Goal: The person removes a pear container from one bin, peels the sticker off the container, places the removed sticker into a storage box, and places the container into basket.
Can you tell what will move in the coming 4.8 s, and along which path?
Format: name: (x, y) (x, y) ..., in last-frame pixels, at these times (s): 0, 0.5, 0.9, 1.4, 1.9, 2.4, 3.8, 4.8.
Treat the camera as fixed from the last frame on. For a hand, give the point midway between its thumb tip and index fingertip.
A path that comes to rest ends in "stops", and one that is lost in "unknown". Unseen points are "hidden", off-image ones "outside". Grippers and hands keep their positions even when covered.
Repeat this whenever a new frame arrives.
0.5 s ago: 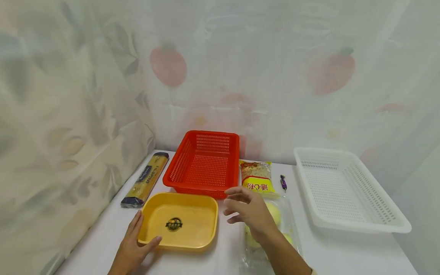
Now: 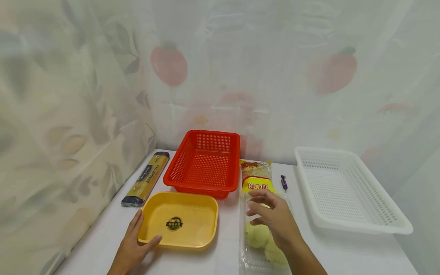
right hand: (244, 200) (267, 202) (281, 207) (291, 212) (289, 218) (286, 222) (281, 223) (281, 223)

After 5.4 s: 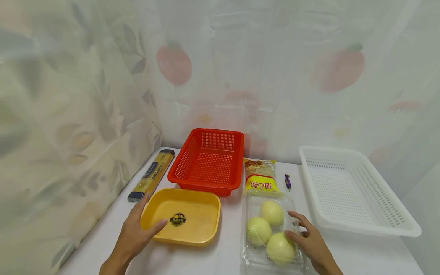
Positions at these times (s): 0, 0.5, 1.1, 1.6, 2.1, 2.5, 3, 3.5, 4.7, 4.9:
left hand: (151, 206) (159, 201) (179, 199) (201, 204) (227, 212) (237, 217) (245, 217) (252, 218) (253, 222) (255, 219)

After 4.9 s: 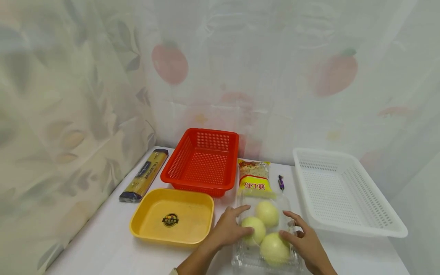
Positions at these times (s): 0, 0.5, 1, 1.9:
clear plastic container of pears: (266, 231) (268, 224) (265, 215) (248, 186)
left hand: (248, 220) (249, 213) (245, 202) (229, 174)
right hand: (278, 222) (280, 216) (275, 206) (258, 177)

